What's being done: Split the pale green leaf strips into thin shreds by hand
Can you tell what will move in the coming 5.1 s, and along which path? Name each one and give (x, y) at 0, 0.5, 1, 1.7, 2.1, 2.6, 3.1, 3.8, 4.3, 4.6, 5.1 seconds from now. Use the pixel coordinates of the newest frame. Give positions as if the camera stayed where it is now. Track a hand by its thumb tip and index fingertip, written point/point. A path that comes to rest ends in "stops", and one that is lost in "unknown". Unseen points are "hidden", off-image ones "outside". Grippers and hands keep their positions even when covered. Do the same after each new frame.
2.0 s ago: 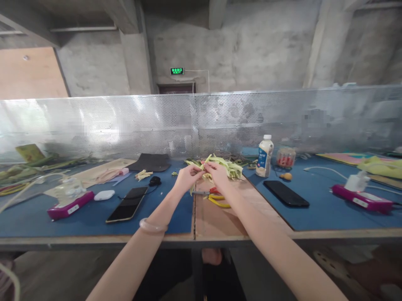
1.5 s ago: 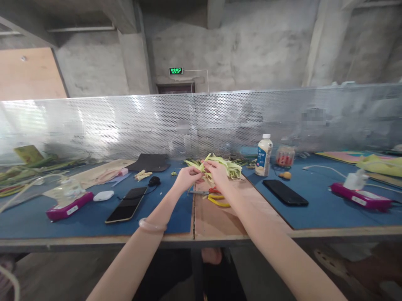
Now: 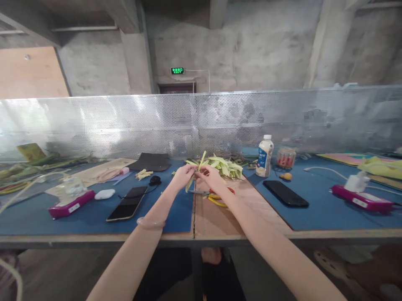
right hand: (197, 173)/(198, 172) (198, 170)/(198, 168) (196, 171)/(195, 168) (198, 170)/(197, 171) (197, 170)/(197, 170) (202, 166)/(197, 166) (203, 166)/(201, 166) (202, 168)/(200, 169) (206, 166)/(202, 166) (204, 167)/(202, 166) (205, 162)/(202, 162)

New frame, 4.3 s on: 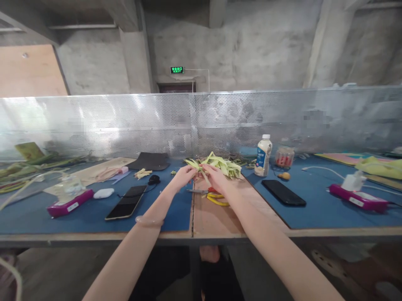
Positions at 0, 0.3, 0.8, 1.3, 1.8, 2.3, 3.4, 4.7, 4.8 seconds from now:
knotted pale green leaf strips: (199, 168) (199, 168) (199, 165) (202, 164) (202, 178) (199, 184) (201, 178) stops
left hand: (198, 170)/(197, 173) (200, 171)/(198, 167) (199, 167)/(199, 164) (204, 172)/(204, 171) (204, 180)/(204, 182) (201, 185)/(202, 186) (192, 179)/(191, 176) (197, 183)/(197, 189) (197, 182)/(197, 189)
right hand: (205, 165)/(200, 165) (203, 166)/(201, 165) (204, 161)/(201, 162) (208, 161)/(203, 161) (203, 174)/(201, 177) (202, 177)/(200, 181) (208, 171)/(206, 176) (199, 181)/(200, 181) (200, 180)/(200, 181)

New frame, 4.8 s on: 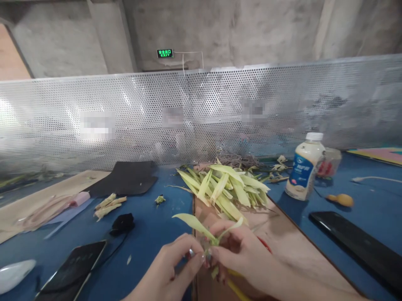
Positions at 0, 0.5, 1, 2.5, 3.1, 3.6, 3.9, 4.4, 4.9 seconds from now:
knotted pale green leaf strips: (212, 242) (208, 245) (203, 256) (200, 255) (212, 229) (210, 233) (207, 235) stops
left hand: (202, 257)/(201, 270) (203, 249)/(204, 259) (204, 245)/(200, 251) (203, 252)/(199, 263) (206, 251)/(208, 265) (207, 255)/(207, 263) (209, 256)/(202, 256) (206, 255)/(201, 256) (208, 251)/(202, 251)
right hand: (207, 250)/(208, 244) (205, 264)/(200, 248) unknown

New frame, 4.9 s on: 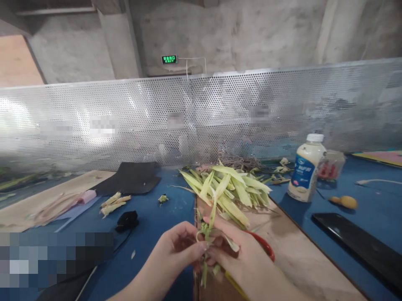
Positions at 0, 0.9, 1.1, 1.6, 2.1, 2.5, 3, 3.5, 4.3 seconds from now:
knotted pale green leaf strips: (207, 232) (204, 232) (202, 232) (199, 231) (198, 232) (201, 230) (205, 231) (201, 239) (201, 238)
left hand: (209, 244)/(203, 246) (210, 243)/(209, 252) (209, 244)/(203, 251) (205, 243)/(200, 246) (210, 245)/(198, 247) (207, 240)/(200, 247) (209, 247)/(208, 247) (217, 260)/(205, 254) (211, 246)/(212, 238)
right hand: (207, 247)/(200, 220) (208, 249)/(194, 228) (205, 248)/(191, 229) (213, 261)/(196, 221) (207, 263)/(197, 229) (207, 237)/(204, 232) (206, 235)/(206, 238) (204, 243)/(206, 248) (206, 238)/(208, 246)

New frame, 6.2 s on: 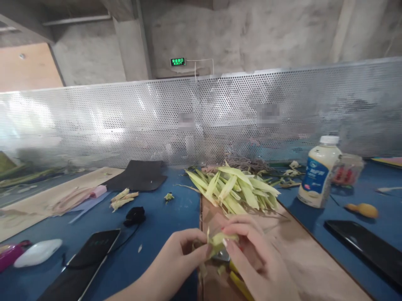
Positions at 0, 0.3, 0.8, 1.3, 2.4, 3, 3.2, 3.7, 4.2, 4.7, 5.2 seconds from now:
knotted pale green leaf strips: (215, 243) (211, 250) (202, 255) (202, 253) (204, 254) (213, 256) (214, 254) (215, 250) (216, 248) (211, 244) (215, 242)
left hand: (216, 246)/(214, 257) (217, 252)/(216, 256) (206, 264)/(214, 258) (196, 264)/(206, 246) (206, 263)/(205, 254) (223, 273)/(218, 256) (223, 273)/(216, 253) (223, 268)/(212, 251) (211, 238)/(207, 250) (202, 228)/(202, 246) (201, 228)/(200, 245)

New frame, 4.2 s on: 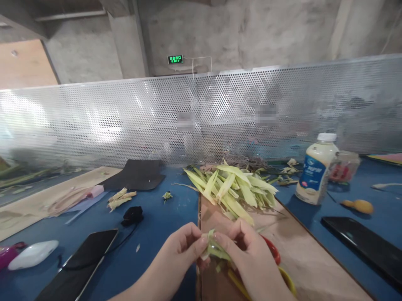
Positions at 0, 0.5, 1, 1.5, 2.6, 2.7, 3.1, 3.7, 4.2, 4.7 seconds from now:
knotted pale green leaf strips: (214, 247) (209, 242) (212, 241) (214, 239) (221, 248) (219, 251) (207, 261) (202, 251) (199, 248) (199, 253)
left hand: (208, 236)/(205, 249) (200, 227)/(199, 245) (199, 226)/(198, 244) (193, 221)/(195, 232) (220, 275)/(218, 230) (210, 242)/(218, 241) (205, 230)/(202, 249) (188, 218)/(185, 237) (185, 214)/(184, 236) (186, 220)/(183, 236)
right hand: (216, 234)/(230, 245) (217, 234)/(218, 240) (228, 224)/(224, 236) (229, 226)/(227, 236) (234, 222)/(231, 234) (230, 229)/(229, 241) (215, 252)/(212, 257) (226, 239)/(226, 255) (226, 235)/(222, 244) (205, 239)/(202, 254)

